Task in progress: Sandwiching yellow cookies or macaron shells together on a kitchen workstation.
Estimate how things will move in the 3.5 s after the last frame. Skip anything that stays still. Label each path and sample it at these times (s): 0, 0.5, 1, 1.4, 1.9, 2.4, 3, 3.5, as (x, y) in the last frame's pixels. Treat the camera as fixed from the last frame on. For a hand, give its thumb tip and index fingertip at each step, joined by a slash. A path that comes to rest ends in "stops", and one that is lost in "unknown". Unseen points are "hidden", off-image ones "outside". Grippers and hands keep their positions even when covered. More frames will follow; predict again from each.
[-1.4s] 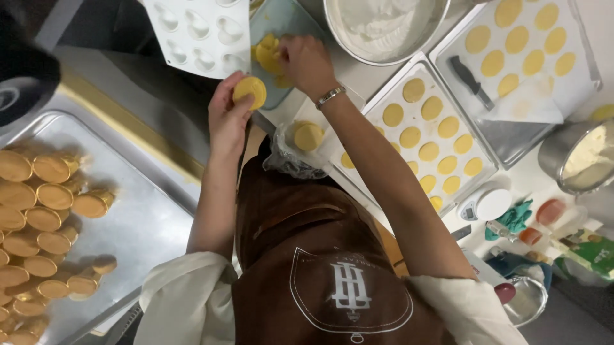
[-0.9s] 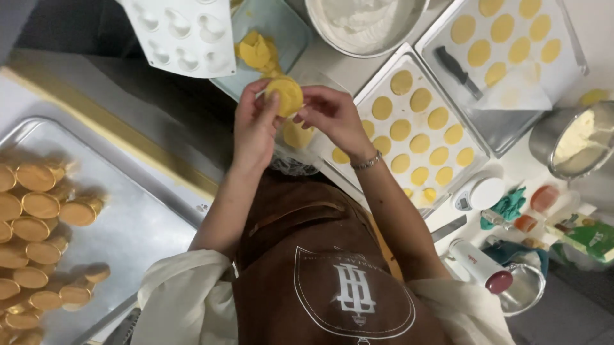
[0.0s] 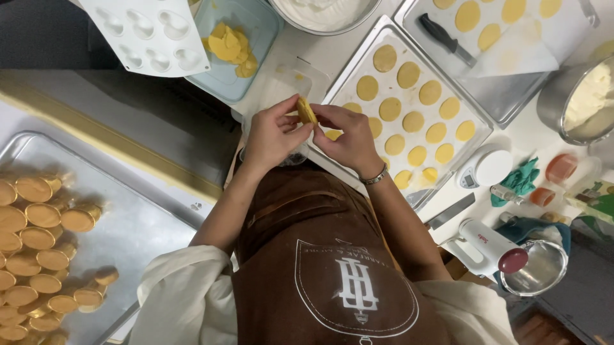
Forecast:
round yellow cookie: (306, 110) (298, 110) (298, 107) (295, 105) (293, 106) (296, 111) (291, 104) (268, 95)
left hand: (311, 126)/(301, 96) (304, 122)/(296, 95) (302, 118)/(295, 94) (298, 119)/(294, 93) (298, 124)/(293, 95) (300, 124)/(298, 92) (291, 109)/(299, 89) (258, 97)/(269, 73)
right hand: (315, 129)/(311, 106) (306, 132)/(302, 108) (307, 125)/(303, 106) (305, 123)/(300, 109) (304, 127)/(304, 117) (308, 124)/(306, 105) (301, 113)/(299, 93) (303, 117)/(302, 89)

